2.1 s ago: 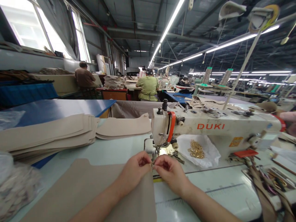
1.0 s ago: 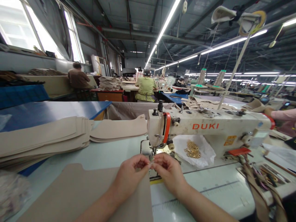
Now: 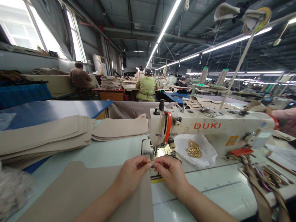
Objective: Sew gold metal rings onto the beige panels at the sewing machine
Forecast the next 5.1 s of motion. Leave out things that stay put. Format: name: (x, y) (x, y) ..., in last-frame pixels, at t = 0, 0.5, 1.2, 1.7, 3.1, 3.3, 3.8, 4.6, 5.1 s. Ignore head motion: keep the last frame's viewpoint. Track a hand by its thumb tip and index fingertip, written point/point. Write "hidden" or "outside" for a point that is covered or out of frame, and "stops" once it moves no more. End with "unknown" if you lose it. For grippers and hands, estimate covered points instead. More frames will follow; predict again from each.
beige fabric panel: (90, 195) (81, 208) (78, 217) (79, 214) (92, 195) (94, 194) (94, 193) (92, 197) (96, 195)
gold ring with beige tab: (153, 163) (155, 165) (144, 167) (147, 165) (146, 167) (147, 167) (147, 167) (147, 166) hidden
left hand: (152, 164)/(152, 168) (141, 168)/(145, 159) (142, 171)/(146, 167) (145, 167)/(148, 174) (144, 167)/(145, 173) (146, 167)/(146, 173) (146, 166)/(147, 172) (146, 167)/(148, 172) (150, 165)/(151, 170)
right hand: (155, 164)/(153, 167) (158, 165)/(157, 167) (143, 167)/(147, 168) (146, 164)/(149, 165) (147, 184)/(148, 187) (147, 184)/(148, 187) (148, 183)/(147, 187) (148, 178)/(147, 179) (150, 176)/(151, 176)

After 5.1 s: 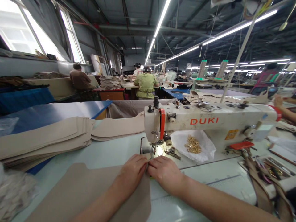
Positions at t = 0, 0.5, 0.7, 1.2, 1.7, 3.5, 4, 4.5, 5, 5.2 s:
beige fabric panel: (92, 194) (109, 177) (111, 173) (111, 173) (108, 180) (110, 179) (97, 193) (99, 198) (102, 105) (114, 105)
left hand: (147, 163)/(149, 167) (154, 154)/(156, 157) (154, 152)/(156, 154) (154, 151)/(156, 155) (153, 154)/(156, 154) (152, 157)/(156, 155) (144, 166)/(151, 161) outside/(119, 203) (82, 114)/(92, 105) (110, 116)/(118, 108)
right hand: (149, 173)/(149, 173) (156, 164)/(155, 162) (157, 163)/(156, 162) (156, 162)/(157, 161) (156, 163)/(155, 162) (156, 164)/(156, 165) (150, 174)/(151, 175) (154, 171)/(153, 174) stops

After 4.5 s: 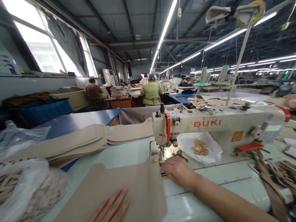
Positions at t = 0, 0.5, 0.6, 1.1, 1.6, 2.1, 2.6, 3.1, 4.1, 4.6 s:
beige fabric panel: (118, 191) (120, 113) (128, 112) (130, 133) stops
beige fabric panel: (67, 141) (67, 141) (67, 141) (67, 141) (59, 144) (83, 124) (97, 156) (115, 195) (118, 195) (115, 194)
left hand: outside/(135, 197) (106, 120)/(112, 113) (124, 121)/(130, 114) (133, 140)/(131, 135) (89, 141)/(81, 143) (73, 135)/(79, 130) unknown
right hand: (163, 171)/(163, 173) (163, 170)/(163, 175) (164, 169)/(163, 174) (165, 169)/(163, 175) (164, 171)/(162, 176) (164, 172)/(162, 176) (162, 180)/(159, 181) (158, 174)/(157, 179) (148, 195)/(144, 177) (146, 195)/(143, 176)

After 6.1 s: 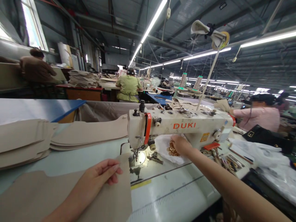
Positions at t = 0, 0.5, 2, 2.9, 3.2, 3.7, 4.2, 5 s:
beige fabric panel: (69, 197) (66, 197) (41, 220) stops
small beige fabric tab: hidden hidden (119, 172) (122, 171) (122, 172) (121, 174) (120, 171) (119, 180)
gold metal ring: hidden hidden (128, 172) (126, 170) (125, 171) (124, 173) (124, 171) (120, 180)
left hand: (122, 167)/(120, 170) (120, 167)/(119, 171) (119, 172)/(119, 175) (121, 171)/(121, 173) (123, 171)/(121, 175) (124, 173)/(121, 177) (121, 168)/(122, 171) (118, 183)/(117, 183)
right hand: (172, 142)/(172, 143) (167, 146)/(168, 142) (128, 172)/(130, 169) (126, 170)/(128, 169) (126, 170)/(128, 169) (127, 171)/(128, 169) (125, 171)/(127, 171) (119, 190)/(123, 180)

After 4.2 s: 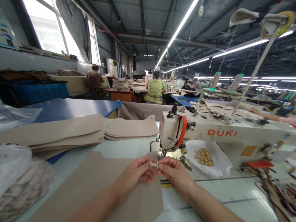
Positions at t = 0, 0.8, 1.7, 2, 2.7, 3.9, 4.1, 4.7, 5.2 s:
beige fabric panel: (103, 186) (103, 186) (103, 186) (103, 186) (103, 186) (98, 203) (98, 202) (100, 199) (103, 197)
small beige fabric tab: (153, 165) (152, 173) (156, 170) (156, 169) (156, 170) (156, 168) (158, 168) stops
gold metal ring: (157, 166) (154, 173) (157, 171) (154, 170) (154, 171) (151, 168) hidden hidden hidden
left hand: (155, 162)/(154, 165) (151, 175)/(150, 175) (157, 171)/(152, 169) (154, 170)/(151, 169) (154, 172)/(156, 175) (150, 173)/(155, 172) (155, 170)/(156, 177) stops
right hand: (158, 165)/(159, 166) (154, 182)/(157, 173) (157, 171)/(161, 173) (158, 170)/(160, 168) (159, 173)/(159, 176) (154, 169)/(159, 171) (154, 166)/(160, 168) (164, 173)/(161, 175) (163, 174)/(162, 178)

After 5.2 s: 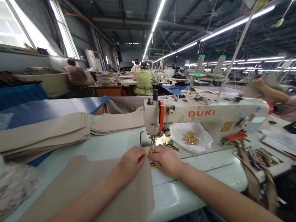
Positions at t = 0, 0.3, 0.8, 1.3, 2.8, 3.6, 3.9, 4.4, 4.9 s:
beige fabric panel: (92, 187) (93, 187) (94, 184) (97, 182) (93, 186) (112, 163) (113, 161) (112, 167) (110, 170)
left hand: (143, 156)/(146, 161) (143, 156)/(146, 160) (143, 155)/(144, 161) (146, 153)/(147, 159) (146, 156)/(150, 158) (152, 145)/(155, 146) (152, 144)/(155, 145) (152, 145)/(155, 146) (151, 148)/(154, 146)
right hand: (151, 158)/(151, 162) (156, 166)/(153, 166) (148, 168)/(149, 170) (148, 170)/(149, 173) (148, 165)/(150, 165) (155, 154)/(155, 153) (155, 153)/(155, 152) (156, 154)/(155, 153) (155, 159)/(157, 160)

